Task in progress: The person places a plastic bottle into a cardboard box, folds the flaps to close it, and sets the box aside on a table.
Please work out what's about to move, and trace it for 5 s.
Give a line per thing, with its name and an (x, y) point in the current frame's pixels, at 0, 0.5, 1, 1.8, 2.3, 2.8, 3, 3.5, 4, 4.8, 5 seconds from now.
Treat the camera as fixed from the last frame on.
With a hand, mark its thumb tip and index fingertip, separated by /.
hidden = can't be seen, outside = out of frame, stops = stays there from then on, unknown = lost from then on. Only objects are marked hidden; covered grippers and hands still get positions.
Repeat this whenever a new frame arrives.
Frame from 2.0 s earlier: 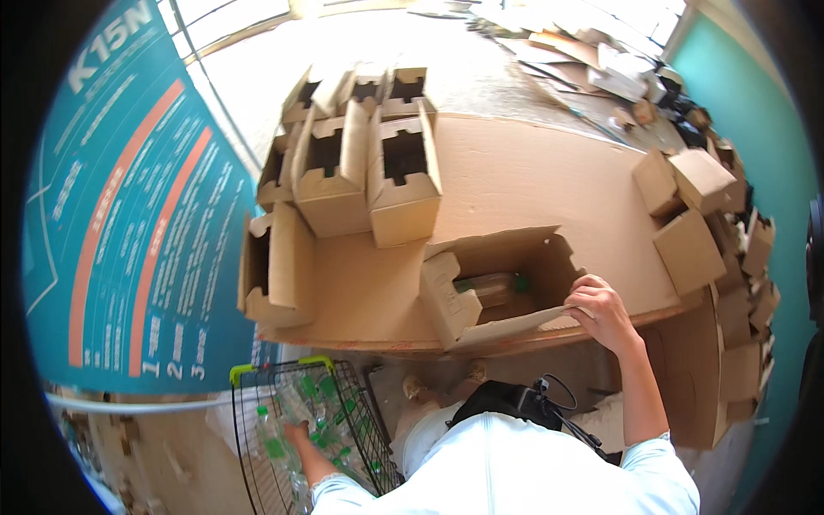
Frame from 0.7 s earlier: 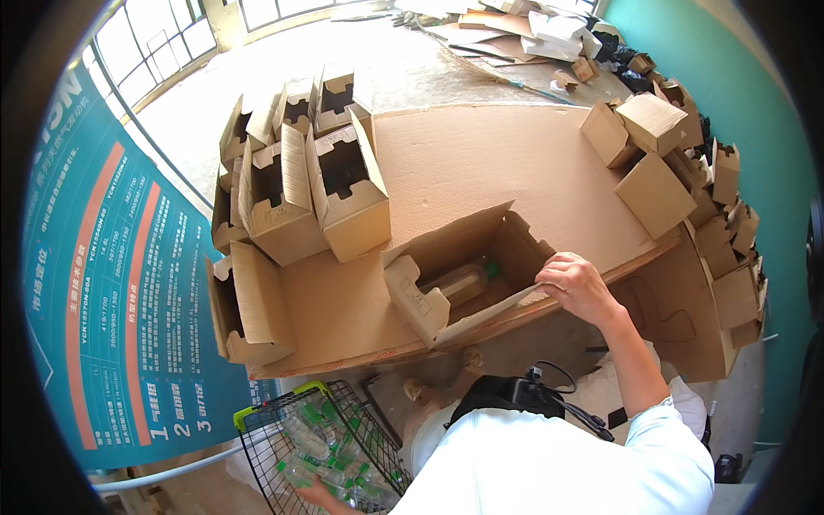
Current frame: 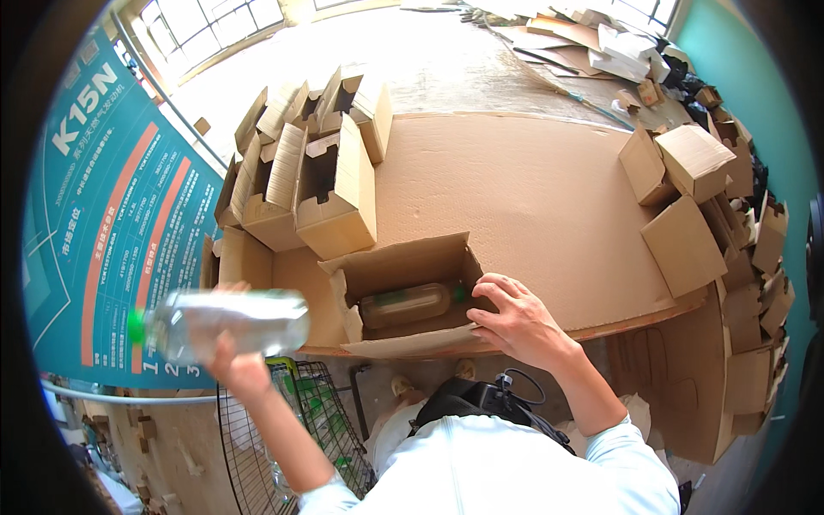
brown cardboard box: (407, 296) (419, 297) (419, 292) (409, 305) (420, 304) (316, 281) (297, 277) (293, 270) (304, 275) (297, 276) (297, 276)
narrow cardboard box: (695, 161) (695, 161) (695, 161) (695, 161) (695, 161) (695, 161) (695, 161) (695, 161) (695, 161) (679, 108) (633, 103)
clear green-capped bottle: (221, 324) (424, 314) hidden hidden hidden hidden hidden hidden hidden hidden hidden
left hand: (222, 340)/(203, 286) (407, 347)/(413, 311) (417, 304)/(419, 277) (393, 343)/(368, 286) (382, 356)/(384, 280) (291, 324)/(287, 256) (268, 305)/(267, 255) (268, 319)/(264, 255) (248, 315)/(238, 256) (282, 385)/(257, 371) (280, 409)/(261, 402)
right hand: (476, 331)/(476, 318) (474, 335)/(481, 327) (473, 323)/(477, 284) (459, 323)/(445, 272) (487, 337)/(455, 277) (377, 305)/(351, 248) (354, 305)/(333, 247) (350, 310)/(333, 253) (658, 213)/(671, 198) (703, 123)/(706, 126) (669, 126)/(669, 121)

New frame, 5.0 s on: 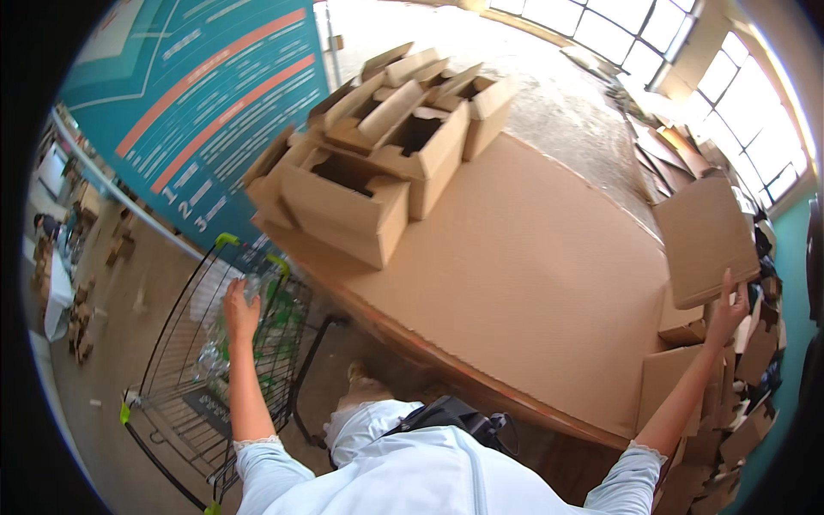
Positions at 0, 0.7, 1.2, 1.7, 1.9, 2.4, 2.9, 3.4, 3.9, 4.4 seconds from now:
narrow cardboard box: (706, 239) (472, 278) (465, 290) (458, 286) (464, 298) (477, 311) (446, 300) (449, 301) (443, 306) (450, 297)
clear green-capped bottle: hidden hidden hidden (217, 326) (198, 289) (481, 306) (460, 304) (440, 303) hidden hidden
left hand: (255, 295)/(244, 279) (275, 343)/(270, 323) (286, 339)/(285, 327) (226, 319)/(206, 317) (197, 286)/(186, 279) (458, 329)/(477, 288) (436, 320)/(441, 315) (393, 315)/(386, 283) (411, 314)/(426, 274) (412, 305)/(446, 270)
right hand: (723, 274)/(726, 273) (489, 338)/(484, 323) (473, 361)/(470, 330) (477, 350)/(475, 335) (482, 358)/(482, 346) (499, 365)/(500, 357) (476, 357)/(477, 352) (469, 355)/(493, 327) (465, 336)/(477, 289) (464, 346)/(475, 295)

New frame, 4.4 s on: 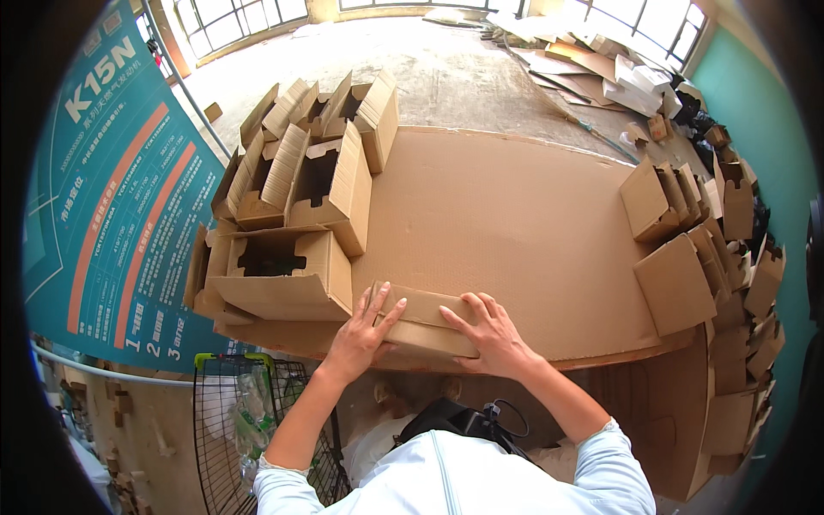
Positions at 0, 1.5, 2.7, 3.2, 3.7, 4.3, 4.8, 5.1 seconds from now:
narrow cardboard box: (422, 322) (414, 120) (409, 126) stops
brown cardboard box: (677, 283) (677, 283) (654, 266) (496, 280) (457, 296) (469, 292) (462, 297) (463, 297)
clear green-capped bottle: hidden hidden hidden hidden (250, 437) (264, 433) (214, 422) (225, 341)
left hand: (392, 344)/(405, 300) (398, 332)/(396, 305) (377, 325)/(373, 301) (361, 377)/(354, 361) (266, 447)/(254, 446) (281, 433)/(267, 439) (233, 426)/(228, 422) (242, 394)/(225, 301)
right hand: (459, 356)/(444, 308) (398, 149)/(428, 133) (646, 291)/(646, 285) (528, 315)/(520, 307) (500, 318)/(499, 307) (509, 335)/(509, 312) (490, 339)/(497, 312) (509, 346)/(507, 324)

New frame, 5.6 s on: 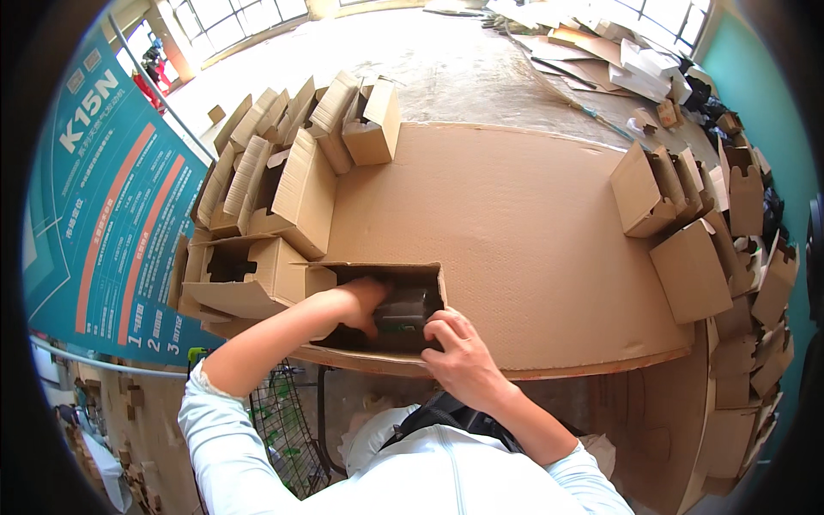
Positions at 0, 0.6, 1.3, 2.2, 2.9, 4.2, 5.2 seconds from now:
brown cardboard box: (380, 313) (378, 306) (419, 296) (413, 300) (378, 298) stops
clear green-capped bottle: (402, 313) hidden hidden (383, 314) (383, 314) hidden hidden
clear green-capped bottle: hidden hidden (293, 395) (279, 381) (165, 345) (393, 302) hidden
left hand: (370, 334)/(388, 297) (372, 311)/(384, 297) (302, 414)/(288, 406) (289, 399)/(275, 395) (172, 387)/(169, 308) (378, 304)/(388, 272) (334, 310)/(310, 257)
right hand: (433, 365)/(435, 358) (431, 353)/(437, 349) (473, 349)/(470, 338) (463, 349)/(462, 340) (428, 351)/(439, 346) (424, 349)/(426, 345) (432, 317)/(450, 260)

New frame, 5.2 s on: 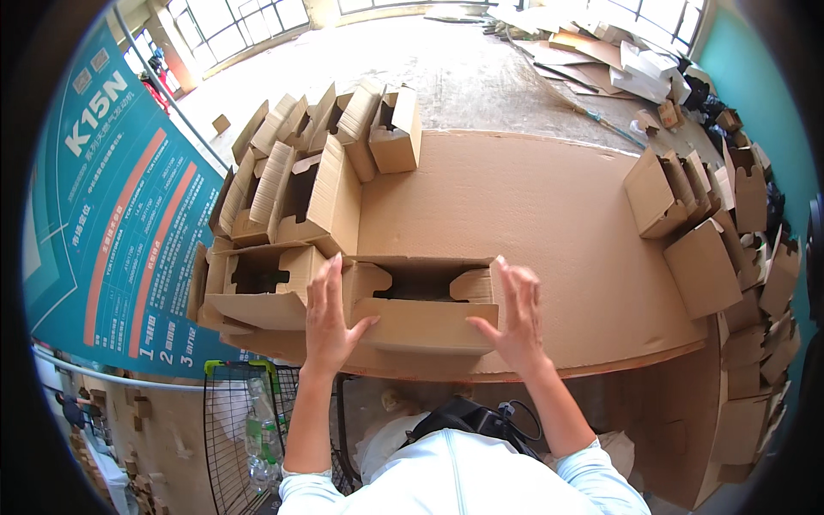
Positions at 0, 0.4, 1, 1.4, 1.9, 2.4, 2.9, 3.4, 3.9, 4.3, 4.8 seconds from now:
brown cardboard box: (422, 304) (424, 305) (420, 236) (387, 185) (386, 188) stops
brown cardboard box: (703, 268) (703, 268) (703, 268) (703, 268) (703, 268) (703, 268) (702, 275) (541, 273) (402, 311) (420, 300) (414, 304)
left hand: (374, 319)/(350, 265) (396, 331)/(384, 282) (385, 251)/(367, 214) (364, 350)/(351, 321) (331, 351)/(333, 335) (435, 356)/(440, 332) (436, 349)/(439, 323) (434, 352)/(435, 330) (254, 429)/(250, 424) (322, 470)/(311, 452) (316, 483)/(302, 470)
right hand: (473, 322)/(494, 265) (462, 346)/(463, 280) (421, 290)/(455, 237) (365, 216)/(410, 183) (352, 194)/(403, 182) (572, 258)/(592, 232) (685, 275)/(692, 268) (547, 312)/(548, 305) (444, 324)/(450, 321) (459, 317)/(472, 317) (455, 324)/(466, 322)

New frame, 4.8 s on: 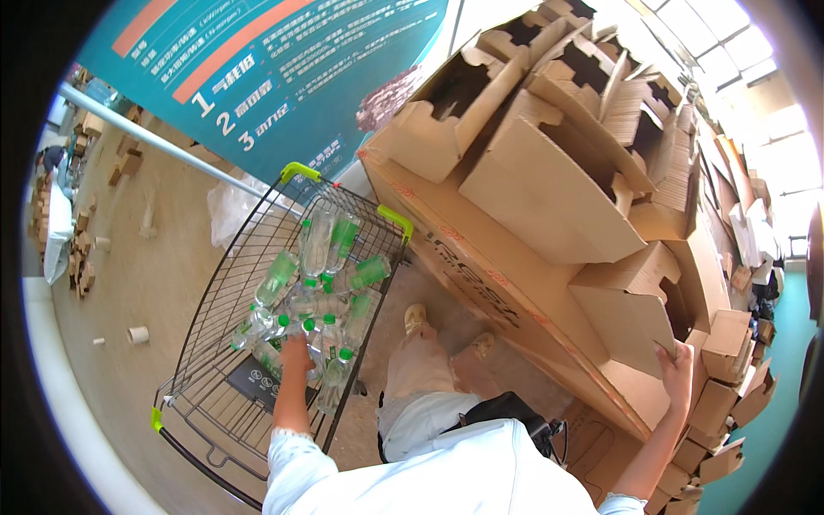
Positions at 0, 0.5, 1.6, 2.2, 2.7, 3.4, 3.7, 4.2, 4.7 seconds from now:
brown cardboard box: (640, 306) (651, 303) (653, 341) (643, 333) (639, 329) (637, 335) (639, 335) (648, 338) (663, 350)
clear green-capped bottle: (301, 319) (290, 320) (601, 324) (630, 331) stops
clear green-capped bottle: hidden hidden hidden hidden hidden hidden hidden (255, 335) (734, 377)
left hand: (310, 364)/(301, 341) (241, 361)/(210, 321) (595, 307)/(602, 295) (663, 345)/(667, 325) (323, 320)/(310, 308) (338, 352)/(327, 327) (337, 362)/(325, 339) (251, 324)/(226, 316) (725, 396)/(745, 352)
right hand: (655, 346)/(659, 349) (645, 364)/(657, 342) (642, 393)/(639, 396) (644, 389)/(645, 386) (653, 389)/(656, 380) (652, 393)/(654, 386) (650, 394)/(653, 387) (647, 392)/(649, 391) (655, 394)/(659, 391)

